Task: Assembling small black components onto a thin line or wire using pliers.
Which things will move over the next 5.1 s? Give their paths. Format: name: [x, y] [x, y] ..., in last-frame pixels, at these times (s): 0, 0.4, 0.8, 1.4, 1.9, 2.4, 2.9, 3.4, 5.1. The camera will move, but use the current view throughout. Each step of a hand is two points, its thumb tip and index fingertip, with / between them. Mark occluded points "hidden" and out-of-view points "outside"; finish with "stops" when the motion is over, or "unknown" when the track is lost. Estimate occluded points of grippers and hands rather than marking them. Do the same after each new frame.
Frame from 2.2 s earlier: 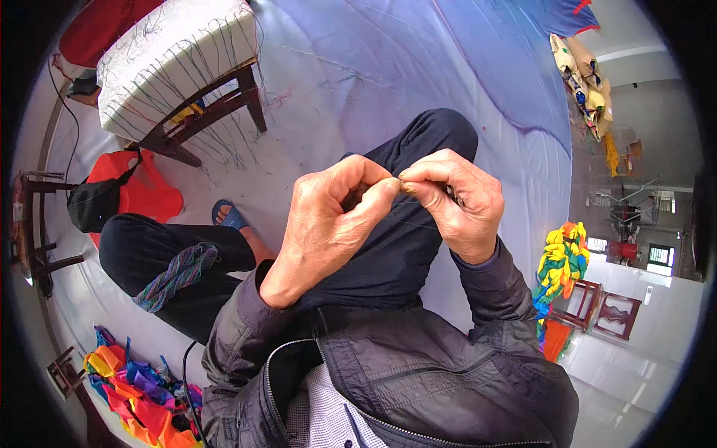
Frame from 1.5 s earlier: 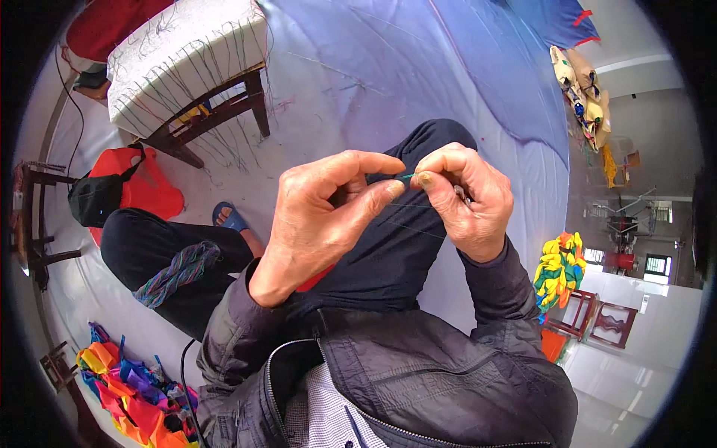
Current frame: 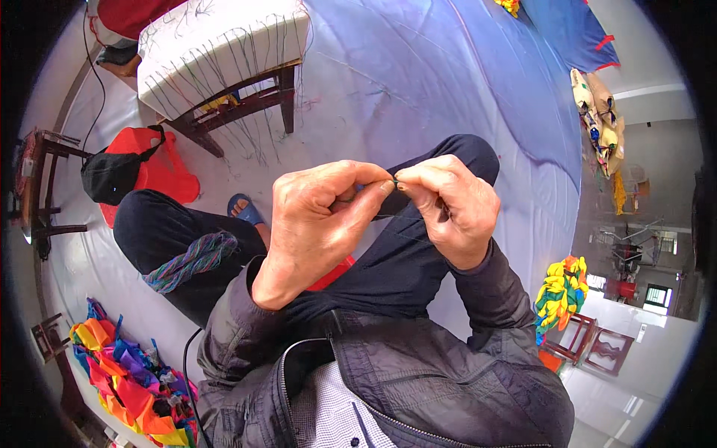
small black thread snips: [445, 209] [449, 178] [468, 181] [438, 220] [446, 209] [444, 211] [440, 215] [440, 211] [417, 224]
thin green thread: [395, 181] [399, 185] [410, 188] [402, 204] [401, 214] [401, 219] [400, 225] [401, 225] [367, 222]
left hand: [376, 185]/[379, 177] [384, 191]/[387, 179] [387, 206]/[400, 185] [377, 216]/[390, 197] [389, 211]/[390, 206] [391, 216]/[386, 213] [388, 222]/[385, 221] [389, 224]/[383, 221] [354, 215]/[353, 218]
right hand: [407, 185]/[408, 172] [412, 191]/[402, 197] [421, 177]/[408, 174] [411, 206]/[408, 194] [406, 222]/[405, 217] [403, 228]/[411, 228] [400, 237]/[413, 234] [397, 235]/[425, 227] [379, 219]/[379, 212]

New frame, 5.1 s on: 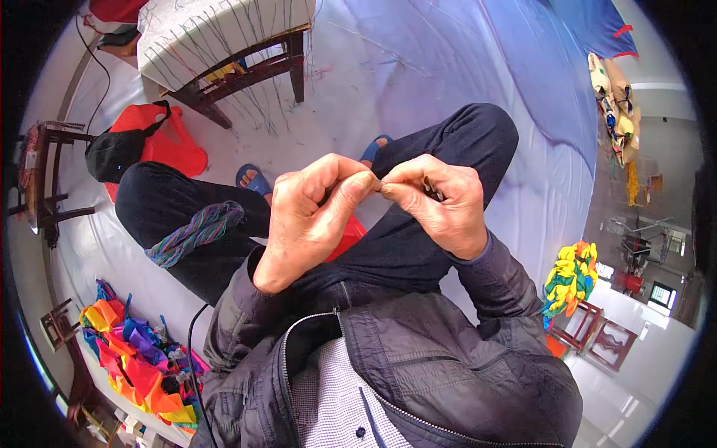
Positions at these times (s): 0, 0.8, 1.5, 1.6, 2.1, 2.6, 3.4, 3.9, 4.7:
small black thread snips: [432, 190] [417, 179] [455, 177] [452, 177] [439, 187] [439, 165] [375, 176] [364, 178] [426, 182]
thin green thread: [379, 186] [362, 177] [387, 157] [387, 158] [379, 168] [376, 166] [365, 165] [363, 170] [370, 181]
left hand: [364, 179]/[363, 182] [340, 166]/[352, 175] [308, 165]/[310, 133] [303, 177]/[298, 135] [367, 174]/[372, 152] [358, 172]/[362, 174] [338, 169]/[349, 172] [343, 173]/[354, 176] [350, 176]/[360, 180]
right hand: [392, 184]/[392, 176] [377, 182]/[371, 168] [408, 160]/[406, 150] [409, 159]/[406, 146] [398, 166]/[389, 153] [392, 164]/[387, 152] [374, 184]/[370, 178] [367, 183]/[368, 190] [380, 177]/[381, 162]

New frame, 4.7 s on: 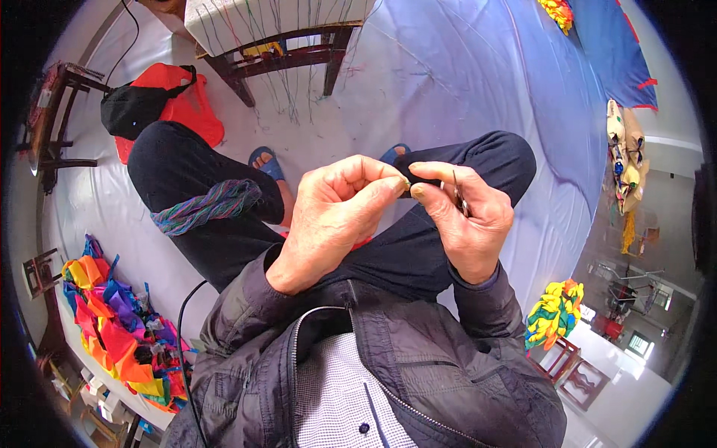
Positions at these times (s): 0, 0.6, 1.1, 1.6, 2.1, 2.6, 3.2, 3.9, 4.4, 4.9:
small black thread snips: [460, 198] [480, 194] [498, 191] [513, 184] [637, 114] [634, 103] [624, 106] hidden hidden hidden
thin green thread: [409, 187] [438, 163] [447, 189] [462, 159] [517, 113] [519, 98] [492, 108] [566, 109] [558, 107] [565, 95]
left hand: [392, 179]/[398, 184] [424, 160]/[429, 168] [433, 159]/[437, 169] [442, 164]/[445, 168] [436, 178]/[450, 165] [425, 144]/[431, 121] [428, 161]/[437, 151] [404, 162]/[412, 154] [377, 155]/[382, 150] [366, 146]/[368, 140]
right hand: [419, 185]/[423, 171] [442, 171]/[448, 161] [457, 175]/[461, 158] [476, 153]/[481, 146] [600, 82]/[592, 63] [587, 70]/[582, 58] [573, 75]/[568, 57] unknown

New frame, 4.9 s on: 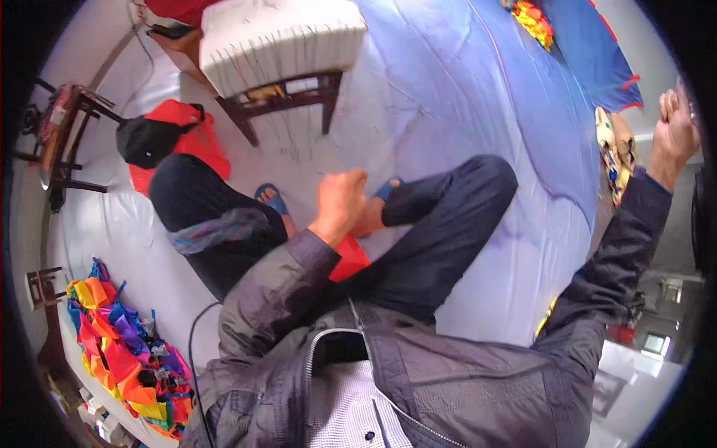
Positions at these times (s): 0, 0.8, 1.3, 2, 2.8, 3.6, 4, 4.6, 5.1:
small black thread snips: hidden [558, 101] [502, 107] [479, 134] [457, 157] [441, 168] [451, 167] [409, 178] [325, 203]
thin green thread: [527, 111] [445, 85] [377, 53] [372, 15] [350, 38] [354, 44] [354, 45] hidden hidden
left hand: [360, 181]/[362, 176] [303, 119]/[304, 114] [246, 30]/[247, 21] outside outside [346, 6]/[348, 2] [347, 3]/outside [261, 11]/outside [238, 293]/[240, 277]

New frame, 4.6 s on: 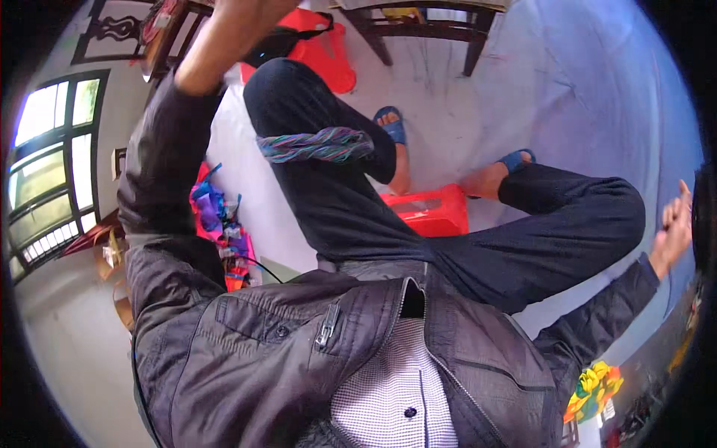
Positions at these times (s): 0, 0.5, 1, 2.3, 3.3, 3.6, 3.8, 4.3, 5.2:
small black thread snips: [539, 160] [433, 156] [401, 149] [631, 195] [657, 300] [640, 316] hidden hidden [600, 331]
thin green thread: hidden hidden [368, 160] [463, 156] [587, 222] [579, 217] [583, 224] [586, 233] [560, 235]
left hand: outside [302, 224]/[307, 211] [288, 210]/[286, 195] [305, 173]/[285, 141] [295, 169]/[282, 141] [298, 172]/[280, 143] [383, 204]/[386, 171] [527, 261]/[563, 249] [505, 222]/[524, 211]
right hand: [684, 195]/[682, 179] [404, 161]/[399, 165] [376, 158]/[374, 163] [630, 191]/[613, 187] [661, 290]/[656, 291] [646, 302]/[641, 302] [633, 314]/[629, 311] [618, 315]/[614, 315] [602, 317]/[601, 315]

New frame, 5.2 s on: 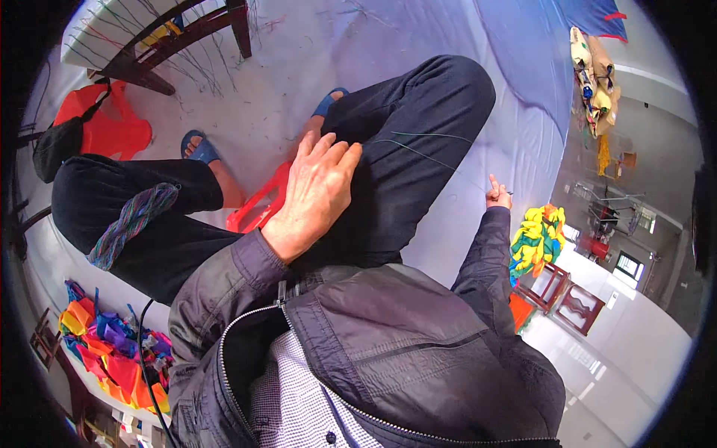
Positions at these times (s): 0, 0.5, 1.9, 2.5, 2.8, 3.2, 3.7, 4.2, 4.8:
small black thread snips: [509, 194] hidden [423, 146] [433, 146] [448, 124] [447, 111] [450, 113] [453, 115] [455, 117]
thin green thread: [412, 143] [425, 142] [386, 141] [387, 143] [403, 130] [422, 114] [409, 152] [400, 152] [401, 150]
left hand: [343, 168]/[354, 147] [328, 175]/[328, 157] [317, 183]/[313, 169] [317, 183]/[313, 167] [324, 171]/[325, 149] outside unknown
right hand: [502, 182]/[500, 182] [531, 193]/[527, 194] [425, 142]/[413, 129] [419, 135]/[417, 129] [425, 111]/[428, 107] [430, 98]/[434, 99] [433, 97]/[437, 97] [438, 97]/[439, 96] [440, 99]/[442, 98]

